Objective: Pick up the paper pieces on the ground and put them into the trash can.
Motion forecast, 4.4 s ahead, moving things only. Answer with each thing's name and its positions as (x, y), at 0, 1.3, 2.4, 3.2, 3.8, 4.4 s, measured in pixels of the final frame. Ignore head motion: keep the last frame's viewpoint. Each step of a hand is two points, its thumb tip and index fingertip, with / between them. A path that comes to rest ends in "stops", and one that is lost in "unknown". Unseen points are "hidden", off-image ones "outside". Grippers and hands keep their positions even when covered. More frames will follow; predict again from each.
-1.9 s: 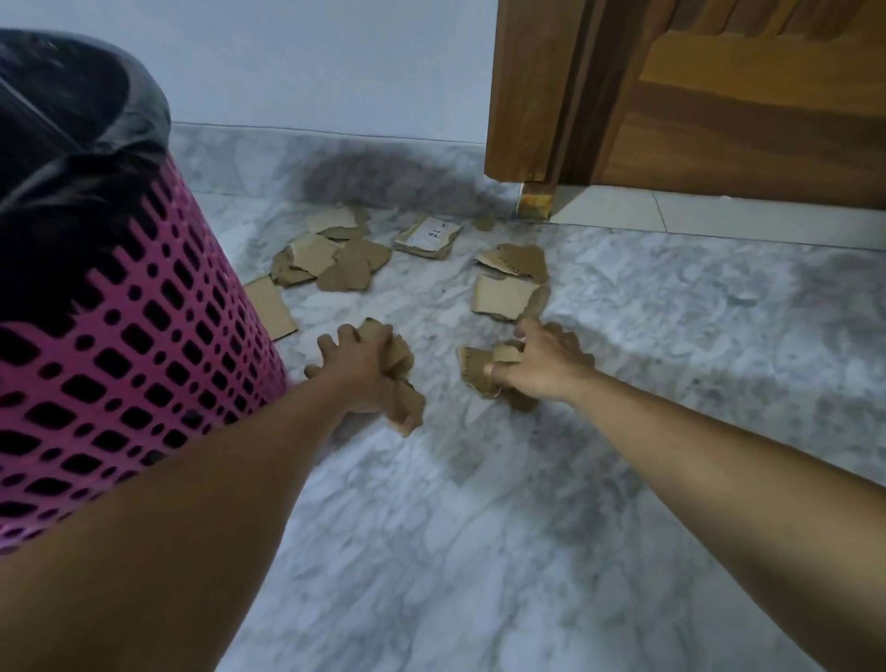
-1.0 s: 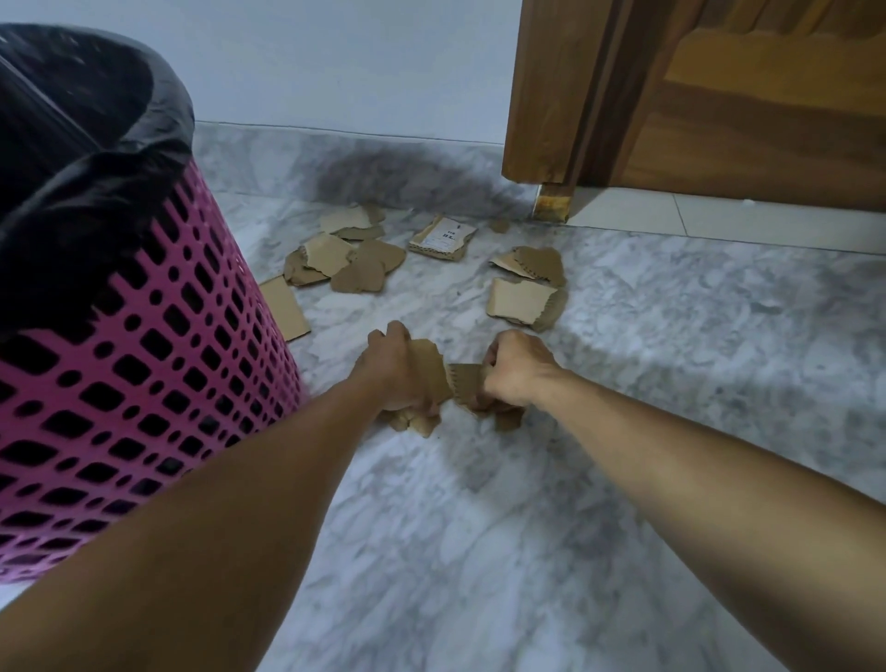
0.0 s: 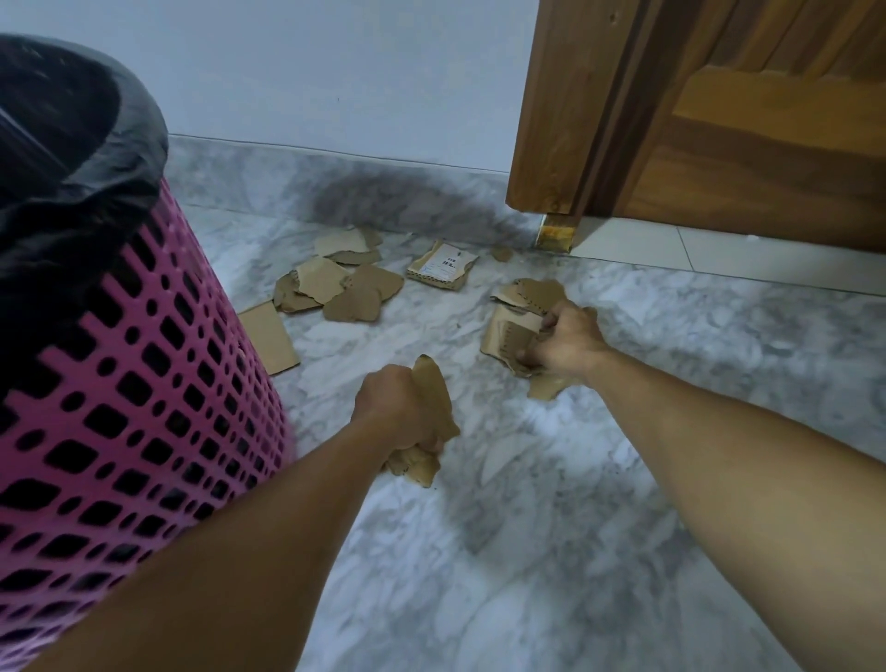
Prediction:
pink trash can with black liner: (118, 346) (118, 346) outside outside outside outside
bunch of brown cardboard scraps: (429, 420) outside hidden hidden hidden hidden
bunch of corrugated cardboard scraps: (526, 349) outside hidden hidden hidden hidden
bunch of tan cardboard scraps: hidden hidden hidden hidden outside (92, 330)
right hand: (517, 355)/(541, 326) outside unknown

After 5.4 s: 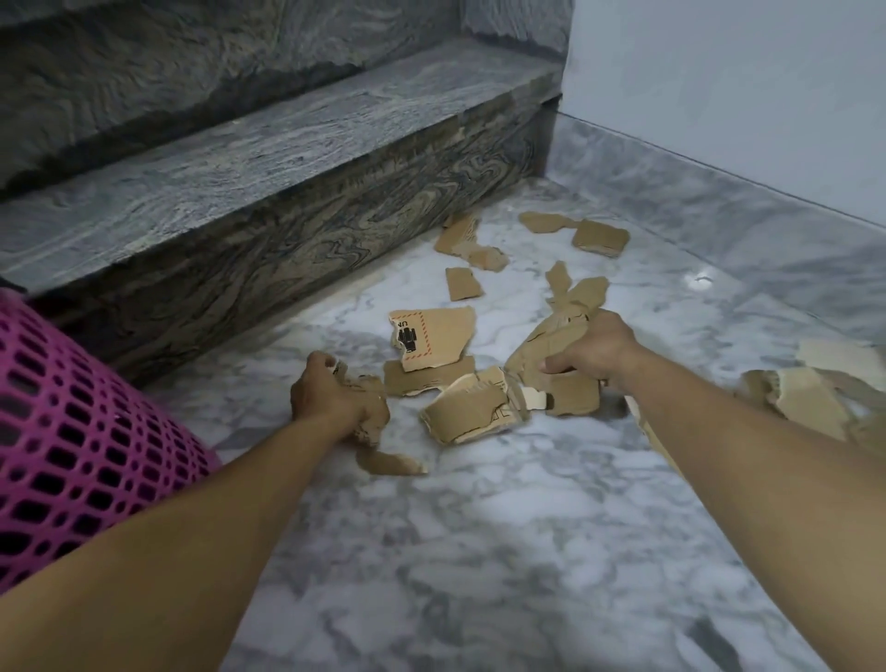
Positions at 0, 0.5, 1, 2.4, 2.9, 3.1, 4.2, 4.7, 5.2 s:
pink trash can with black liner: (76, 443) (76, 443) (76, 443) (244, 358) (290, 318) (317, 363) stops
bunch of small dark cardboard scraps: (360, 405) (383, 416) outside hidden hidden hidden hidden hidden hidden
bunch of tan cardboard scraps: (556, 363) (563, 352) (133, 82) hidden hidden hidden hidden hidden hidden
large tan cardboard piece: (648, 432) (648, 432) (648, 432) (648, 432) (648, 432) (648, 432) (718, 446) (688, 453) (736, 408)
left hand: (366, 407)/(336, 369) (396, 427)/(375, 388) outside outside outside outside (766, 484)/(690, 389) (739, 489)/(650, 392) (763, 392)/(714, 380)
right hand: (535, 366)/(573, 341) (537, 373)/(566, 323) (126, 155)/(330, 63) outside/(62, 313) (136, 351)/(289, 292) (346, 409)/(520, 319) outside outside outside

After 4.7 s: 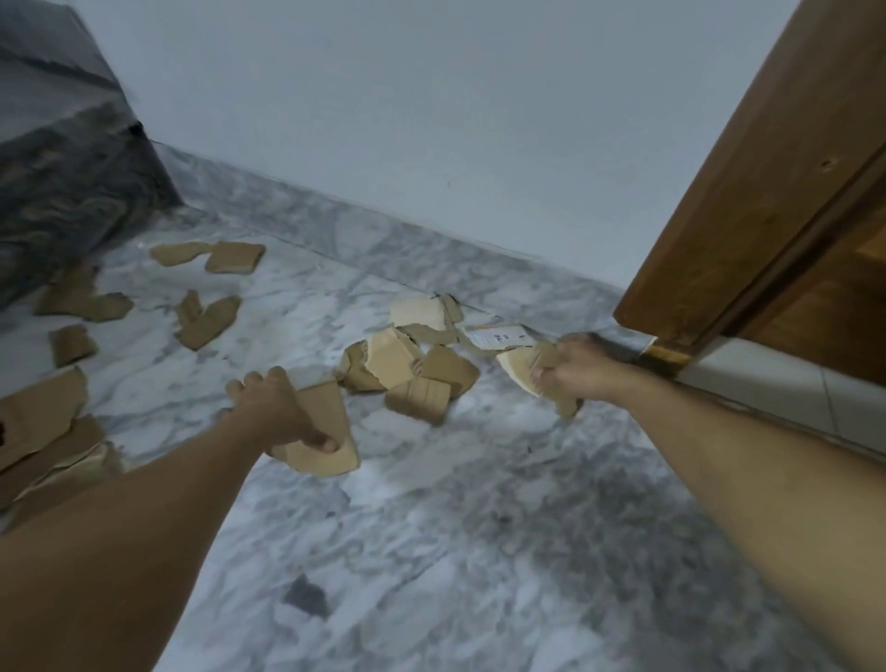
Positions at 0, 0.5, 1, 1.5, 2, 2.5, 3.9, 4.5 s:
large tan cardboard piece: (321, 430) (333, 380) (397, 408) (391, 414) (383, 434) (300, 490) outside hidden
brown and cream cardboard scrap: (537, 371) (485, 334) (475, 343) (422, 325) (410, 334) (400, 384) (65, 397) hidden
cardboard scrap with white label: (496, 337) (457, 318) (459, 297) (417, 281) (412, 297) (366, 350) hidden hidden
pile of overlapping cardboard scraps: (408, 371) (408, 371) (448, 387) (435, 382) (422, 382) (350, 435) hidden hidden
pale torn cardboard scrap: (425, 316) (425, 316) (425, 316) (397, 321) (385, 339) (376, 381) (10, 424) hidden
left hand: (343, 447)/(276, 391) (329, 364)/(307, 364) (409, 400)/(367, 343) (398, 407)/(355, 363) (393, 420)/(351, 389) (316, 461)/(271, 412) outside unknown
right hand: (535, 371)/(544, 374) (495, 333)/(502, 336) (479, 343)/(486, 322) (419, 317)/(452, 297) (414, 344)/(428, 323) (393, 397)/(407, 376) (51, 392)/(96, 348) unknown

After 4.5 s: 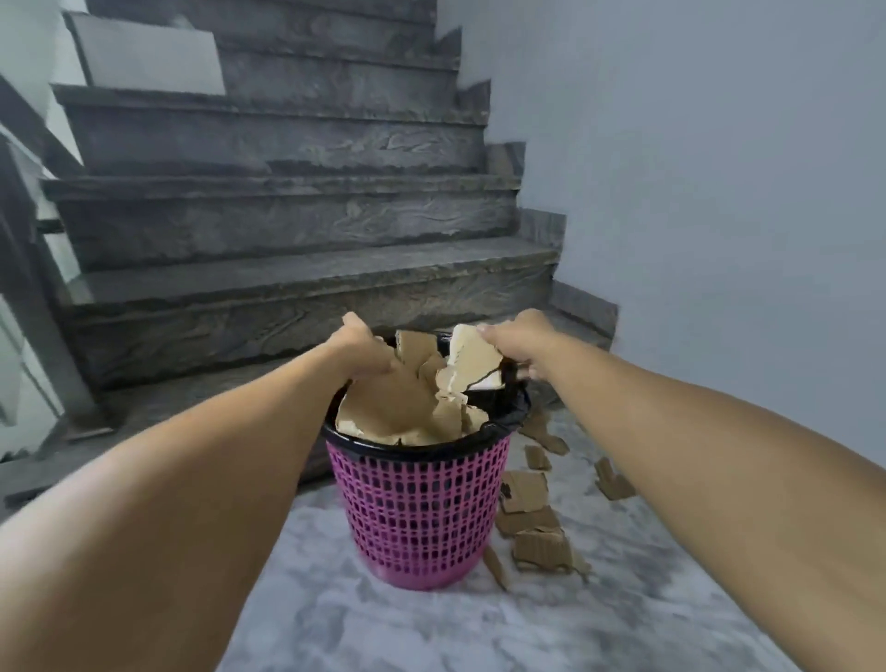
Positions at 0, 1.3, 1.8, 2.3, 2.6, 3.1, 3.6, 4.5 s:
stack of brown cardboard scraps: (541, 547) (541, 547) (527, 533) (563, 516) (565, 509) (562, 505) (561, 508) (557, 499)
square brown cardboard scrap: (634, 447) (634, 447) (634, 447) (634, 447) (634, 447) (634, 447) (634, 447) (646, 433)
ribbed brown cardboard scrap: (615, 482) (615, 482) (615, 482) (615, 482) (615, 482) (615, 482) (582, 472) (596, 536)
left hand: (391, 359)/(352, 333) (615, 575)/(566, 527) (600, 566)/(528, 537) (601, 553)/(560, 526) (594, 533)/(553, 505) (584, 530)/(547, 498) (584, 535)/(546, 503) (583, 520)/(520, 501)
right hand: (477, 327)/(503, 331) outside outside (742, 571)/(783, 566) (638, 536)/(659, 513) (604, 507)/(614, 479) (581, 463)/(583, 457) (586, 454)/(591, 433)

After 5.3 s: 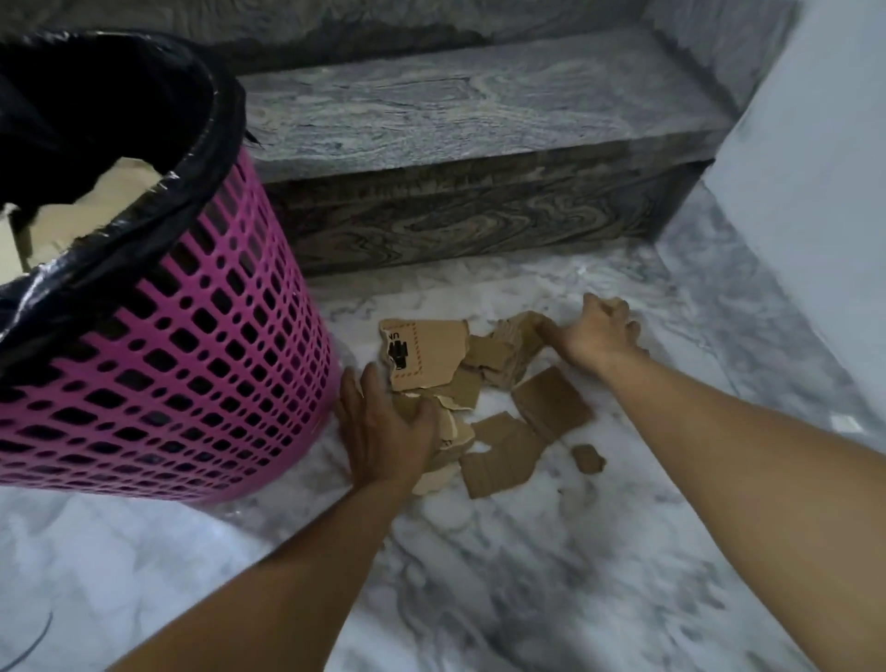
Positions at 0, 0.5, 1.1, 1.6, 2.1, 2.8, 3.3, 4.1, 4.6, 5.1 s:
cardboard piece with black print: (424, 352) (430, 357) (414, 366) (432, 439) (438, 440) (420, 369) (185, 36) outside stops
stack of brown cardboard scraps: (440, 423) (421, 448) (421, 448) (424, 501) (421, 505) (419, 449) (172, 170) hidden hidden hidden
bunch of torn cardboard scraps: (515, 346) (503, 386) (548, 363) (549, 448) (489, 362) (554, 335) (388, 37) (213, 157) (128, 215) (128, 215)
square brown cardboard scrap: (552, 403) (552, 403) (552, 403) (569, 505) hidden hidden hidden hidden hidden hidden
ribbed brown cardboard scrap: (500, 464) (500, 464) (500, 464) (500, 464) (500, 464) (500, 464) (500, 464) (500, 464) (500, 464) (496, 539)
tiny brown cardboard scrap: (588, 459) (588, 459) (588, 459) (588, 459) (588, 459) (588, 459) (588, 459) (588, 459) (603, 514) (554, 457)
left hand: (426, 394)/(374, 358) (458, 399)/(428, 347) (402, 373)/(396, 359) (436, 456)/(376, 420) (432, 454)/(396, 432) (413, 388)/(376, 357) (107, 40)/outside outside (426, 504)/(402, 443) (500, 519)/(426, 448)
right hand: (533, 315)/(588, 299) (487, 396)/(515, 330) (550, 384)/(557, 378) (562, 462)/(576, 417) (472, 355)/(492, 337) (521, 335)/(565, 329) outside (340, 153)/(376, 168) (602, 498)/(617, 478) (549, 474)/(545, 473)

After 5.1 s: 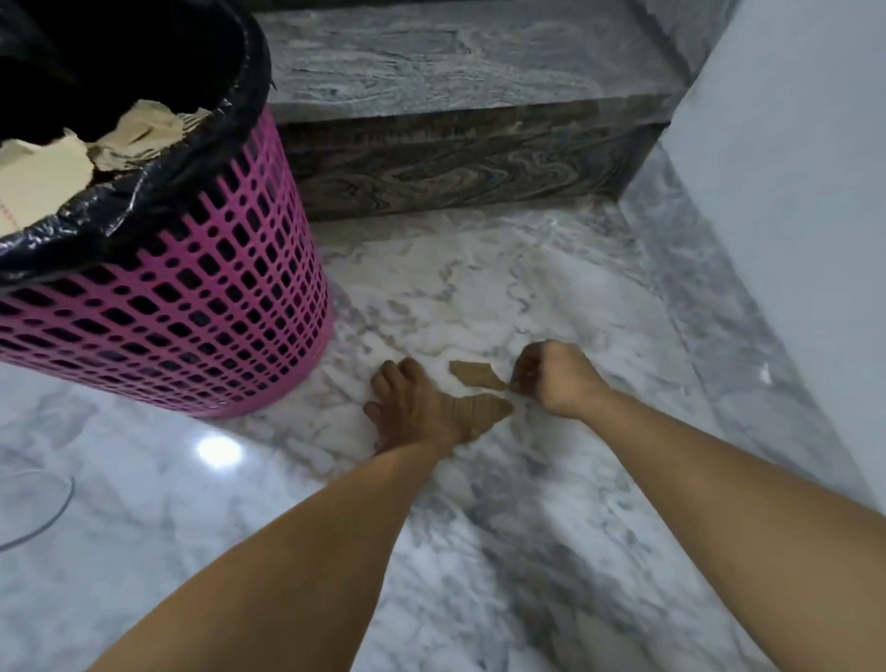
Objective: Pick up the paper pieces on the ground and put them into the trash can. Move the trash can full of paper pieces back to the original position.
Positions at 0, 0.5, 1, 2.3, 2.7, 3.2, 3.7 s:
ribbed brown cardboard scrap: (478, 413) (469, 401) (356, 375) outside hidden hidden hidden
small narrow cardboard scrap: (476, 374) (474, 374) (432, 403) outside hidden hidden hidden
left hand: (478, 426)/(415, 372) (455, 404)/(446, 400) (385, 363)/(382, 375) outside outside (99, 303)/(139, 212) (11, 208)/outside
right hand: (519, 391)/(515, 389) (491, 373)/(483, 366) (435, 403)/(432, 372) outside (82, 90)/(100, 50) (218, 296)/(204, 217) (167, 194)/(155, 116)

